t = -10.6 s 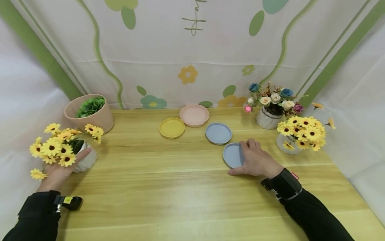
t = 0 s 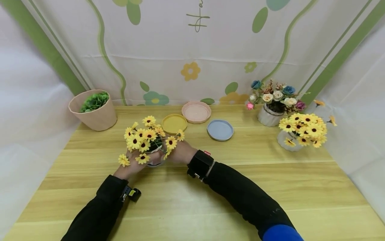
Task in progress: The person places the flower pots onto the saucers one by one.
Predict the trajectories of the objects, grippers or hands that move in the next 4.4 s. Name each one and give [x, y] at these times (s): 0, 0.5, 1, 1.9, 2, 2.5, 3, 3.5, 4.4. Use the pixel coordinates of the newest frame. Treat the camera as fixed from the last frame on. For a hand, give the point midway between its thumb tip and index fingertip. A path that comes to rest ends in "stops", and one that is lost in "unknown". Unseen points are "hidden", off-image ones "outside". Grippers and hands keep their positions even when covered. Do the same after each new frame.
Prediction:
white pot of yellow daisies: hidden [146, 140] [143, 134] [147, 123] [147, 122] [149, 116] [151, 111] [153, 108] [152, 107]
blue saucer: hidden [151, 153] [148, 147] [151, 137] [151, 136] [153, 129] [153, 124] [156, 120] [156, 119]
pink saucer: [196, 112] [196, 112] [196, 112] [202, 112] [202, 112] [206, 111] [209, 111] stops
yellow saucer: [174, 124] [174, 124] [174, 124] [178, 120] [178, 119] [181, 116] [183, 115] stops

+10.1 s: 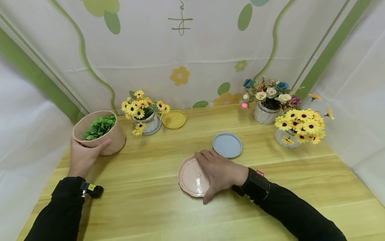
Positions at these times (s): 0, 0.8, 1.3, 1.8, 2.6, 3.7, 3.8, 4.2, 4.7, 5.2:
pink pot with green plant: [100, 133] [120, 147] [145, 153] [160, 150] [162, 150] [158, 148] [157, 146] [174, 151] [188, 158] [191, 161]
left hand: [93, 134] [114, 149] [137, 155] [154, 151] [155, 151] [152, 149] [151, 148] [166, 153] [181, 160] [185, 162]

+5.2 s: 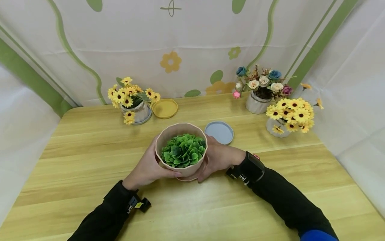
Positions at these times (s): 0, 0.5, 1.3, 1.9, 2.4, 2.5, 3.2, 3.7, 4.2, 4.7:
pink pot with green plant: [182, 150] [182, 149] [178, 150] [163, 151] [139, 148] [135, 147] [108, 141] [101, 134] [97, 128] [96, 128]
pink saucer: [188, 165] [187, 164] [183, 164] [171, 164] [150, 161] [146, 160] [122, 154] [116, 146] [112, 140] [111, 140]
left hand: [175, 152] [172, 150] [168, 147] [151, 147] [127, 144] [122, 143] [95, 136] [85, 129] [81, 121] [81, 122]
right hand: [191, 164] [192, 146] [184, 148] [168, 147] [145, 143] [141, 142] [112, 134] [103, 126] [99, 120] [98, 119]

